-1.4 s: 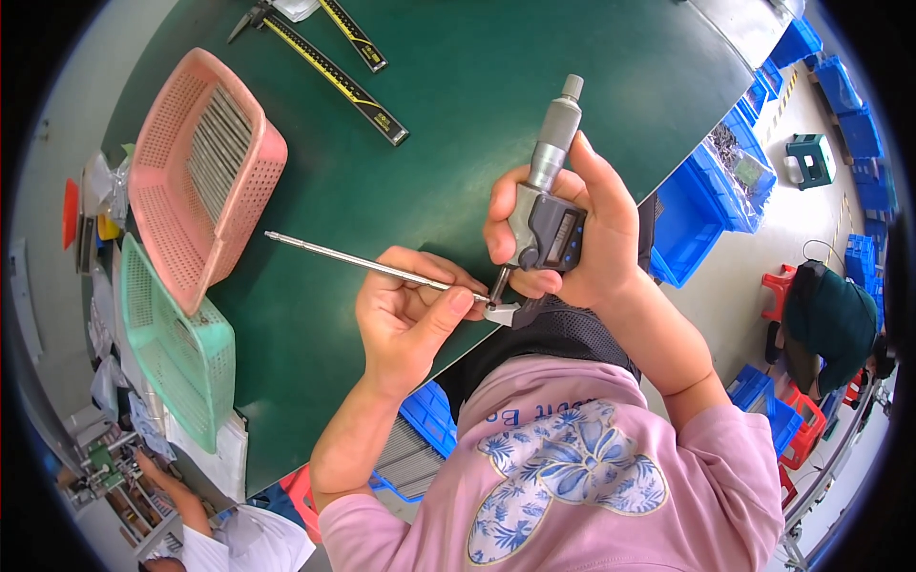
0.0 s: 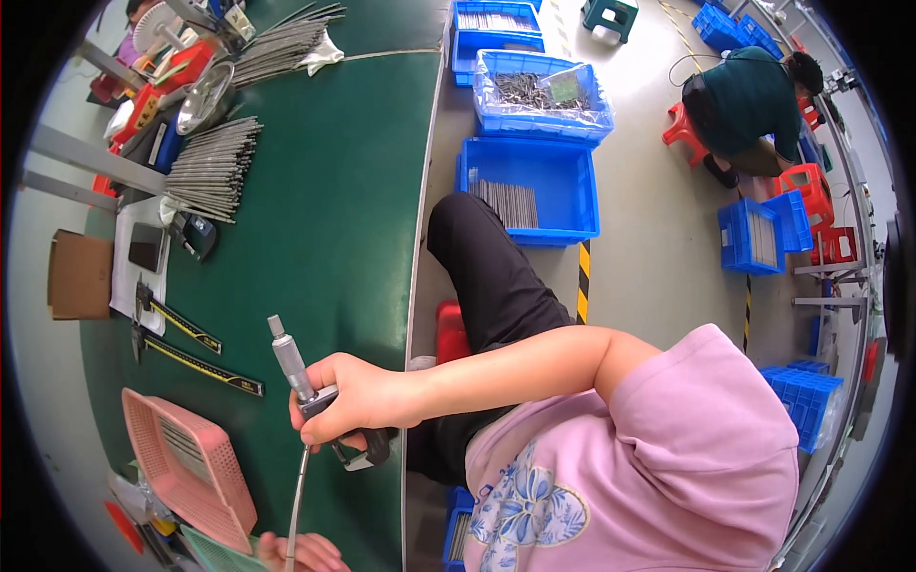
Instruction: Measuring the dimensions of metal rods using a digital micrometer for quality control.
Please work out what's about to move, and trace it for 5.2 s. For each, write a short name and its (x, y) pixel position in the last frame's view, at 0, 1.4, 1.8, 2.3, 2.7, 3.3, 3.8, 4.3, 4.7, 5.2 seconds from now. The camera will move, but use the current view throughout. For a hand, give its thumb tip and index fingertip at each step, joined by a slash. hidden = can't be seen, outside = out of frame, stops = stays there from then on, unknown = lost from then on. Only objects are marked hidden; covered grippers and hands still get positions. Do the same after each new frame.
digital micrometer: (315, 400) (342, 405) (344, 399) (361, 441) (350, 141) (310, 20) (345, 41) (369, 65) (350, 130) (267, 287)
thin metal rod: (298, 503) (297, 501) (297, 497) (267, 506) (172, 247) hidden hidden outside stops
thin metal rod: hidden hidden hidden hidden hidden hidden hidden (176, 493) (248, 406) (284, 319)
left hand: (309, 571)/(269, 523) (372, 471)/(355, 462) (373, 465)/(360, 462) (359, 468)/(353, 470) (209, 501)/(213, 498) (224, 479)/(236, 491) (223, 476)/(233, 486) (173, 497)/(179, 489) (236, 408)/(254, 408) (250, 310)/(275, 307)
right hand: (308, 440)/(307, 428) (308, 339)/(328, 423) (315, 332)/(326, 419) (376, 472)/(362, 453) (333, 172)/(328, 150) (315, 33)/(315, 16) (327, 61)/(337, 54) (351, 87)/(355, 79) (334, 155)/(342, 154) (302, 305)/(278, 269)

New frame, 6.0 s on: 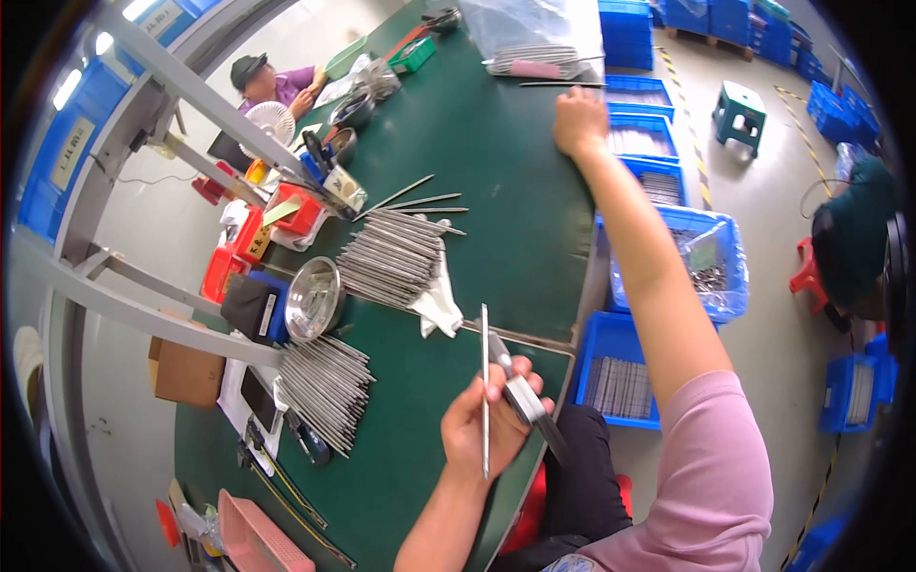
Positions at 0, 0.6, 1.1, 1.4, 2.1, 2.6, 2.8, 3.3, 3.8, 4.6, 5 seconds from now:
digital micrometer: (522, 398) (538, 376) (555, 372) (558, 364) (525, 473) (394, 571) outside outside outside stops
thin metal rod: (561, 84) (487, 131) (416, 193) hidden hidden hidden hidden hidden hidden hidden hidden
thin metal rod: (485, 390) (513, 369) (532, 359) (536, 352) (500, 470) outside outside outside outside outside outside
left hand: (478, 380)/(491, 400) (501, 356)/(522, 373) (521, 342)/(536, 359) (527, 334)/(542, 351) (497, 464)/(513, 475) outside outside outside outside outside outside
right hand: (565, 113)/(567, 105) (512, 120)/(513, 120) (432, 179)/(433, 182) (414, 187)/(414, 183) (548, 431)/(519, 438) (379, 558)/(365, 560) outside (394, 560)/outside (384, 567)/outside outside (382, 565)/outside

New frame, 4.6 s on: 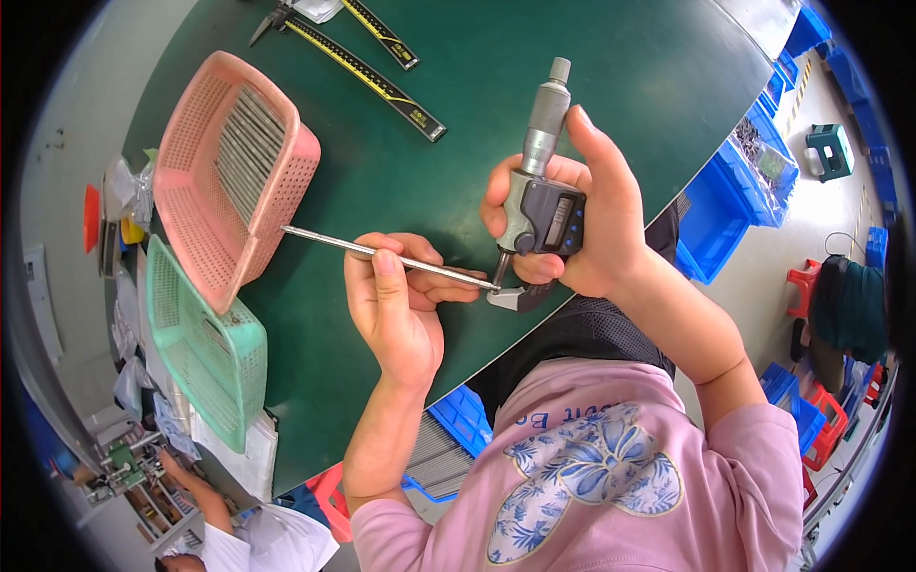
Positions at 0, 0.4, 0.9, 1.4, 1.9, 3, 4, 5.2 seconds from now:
digital micrometer: (541, 203) (536, 204) (539, 204) (541, 203) (538, 202) (539, 203) (543, 206) (520, 201)
thin metal rod: (391, 257) (386, 270) (386, 265) (387, 267) (391, 269) (387, 267) (388, 267) (403, 311)
left hand: (375, 254)/(400, 244) (436, 279)/(452, 268) (466, 289)/(456, 266) (469, 291)/(462, 269) (470, 298)/(457, 272) (468, 295)/(451, 253) (474, 290)/(453, 267) (355, 405)/(379, 328)
right hand: (581, 108)/(505, 195) (571, 111)/(496, 197) (565, 115)/(497, 200) (572, 113)/(500, 202) (570, 112)/(493, 203) (568, 112)/(500, 200) (576, 117)/(504, 204) (484, 228)/(482, 203)

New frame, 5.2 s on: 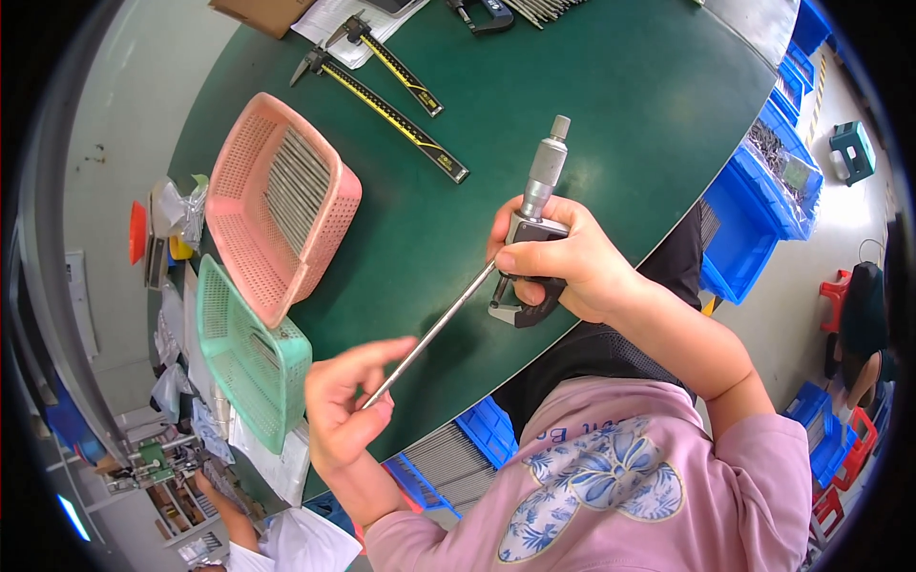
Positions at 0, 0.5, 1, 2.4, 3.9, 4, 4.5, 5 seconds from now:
digital micrometer: (534, 235) (535, 246) (540, 246) (535, 242) (527, 239) (535, 242) (574, 222) (569, 218)
thin metal rod: (432, 332) (411, 324) (427, 326) (424, 314) (415, 316) (413, 319) (226, 376) hidden
left hand: (387, 413)/(412, 347) (454, 296)/(455, 286) (495, 323)/(490, 309) (493, 325)/(482, 310) (482, 317)/(480, 308) (474, 312)/(482, 306) (245, 379)/(245, 366) (251, 324)/(246, 327)
right hand: (502, 260)/(501, 238) (528, 204)/(504, 239) (545, 168)/(502, 248) (544, 153)/(499, 246) (532, 152)/(489, 244) (544, 160)/(496, 237) (572, 145)/(540, 208) (570, 144)/(537, 206)

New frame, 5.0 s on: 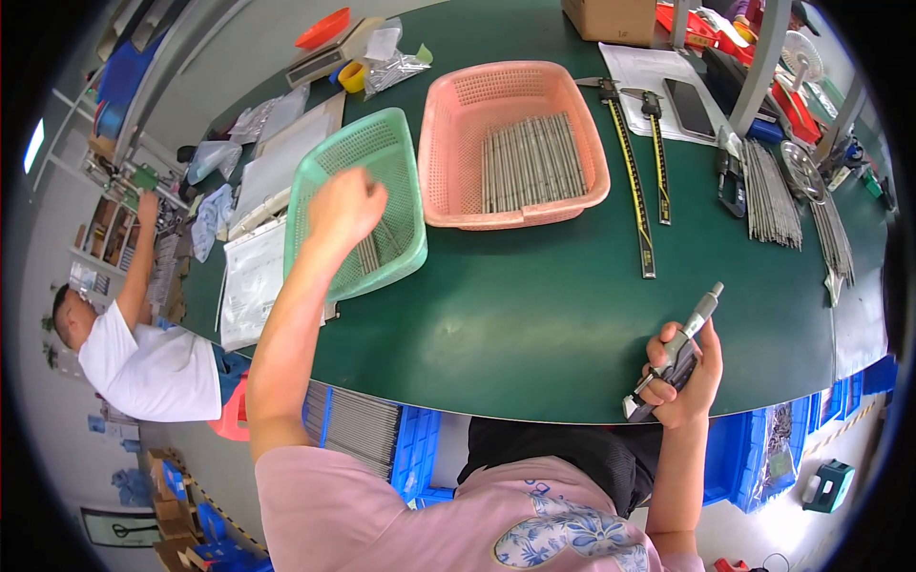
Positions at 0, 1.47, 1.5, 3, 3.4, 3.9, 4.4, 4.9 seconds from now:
digital micrometer: (676, 357) (670, 358) (671, 357) (614, 357) (688, 340) (842, 243) (835, 218) (828, 257)
thin metal rod: hidden (576, 315) (577, 316) (561, 315) (666, 282) hidden hidden hidden
left hand: (376, 192)/(364, 188) (584, 322)/(582, 302) (584, 325)/(583, 304) (587, 351)/(595, 323) (680, 340)/(685, 330) (469, 166)/(440, 173) (467, 163)/(444, 175) (453, 149)/(454, 170)
right hand: (711, 318)/(671, 334) (709, 327)/(668, 334) (708, 326)/(668, 334) (601, 381)/(611, 352) (683, 365)/(691, 334) (839, 265)/(841, 259) (835, 241)/(836, 237) (813, 267)/(816, 263)

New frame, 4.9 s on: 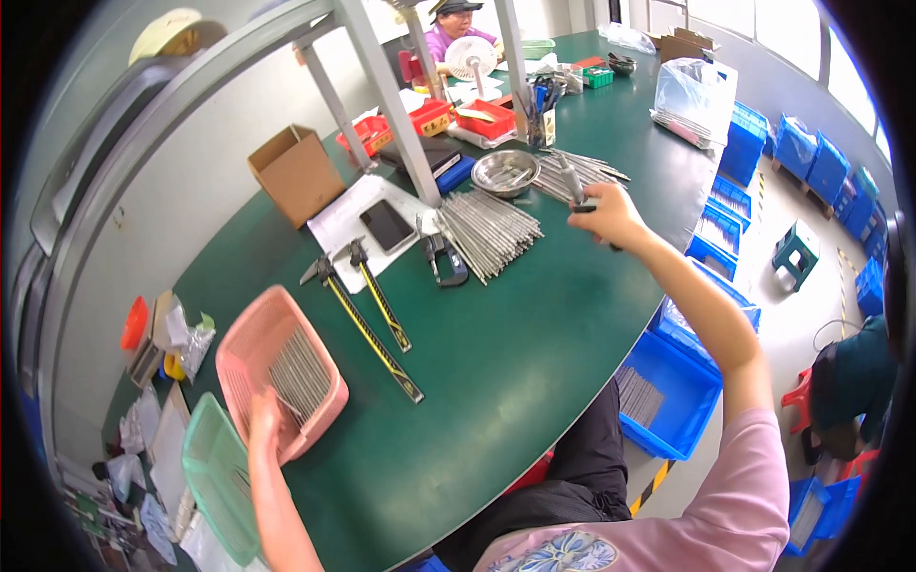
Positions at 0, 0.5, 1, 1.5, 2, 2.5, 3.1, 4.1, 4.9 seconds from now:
digital micrometer: (580, 197) (490, 404) (486, 416) (483, 416) (478, 418) stops
thin metal rod: (283, 402) (390, 441) (390, 452) (391, 453) (390, 455) (395, 453) (394, 456) (393, 458) (385, 459)
left hand: (265, 385)/(278, 399) (381, 438)/(387, 432) (389, 450)/(395, 443) (387, 450)/(393, 443) (388, 454)/(389, 438) (438, 464)/(433, 455) (437, 466)/(433, 457) (437, 467)/(430, 458) (423, 468)/(421, 460)
right hand: (571, 223)/(575, 213) (509, 344)/(470, 399) (497, 361)/(462, 413) (492, 362)/(463, 415) (494, 363)/(454, 419) (491, 364)/(452, 418) (485, 370)/(457, 418) stops

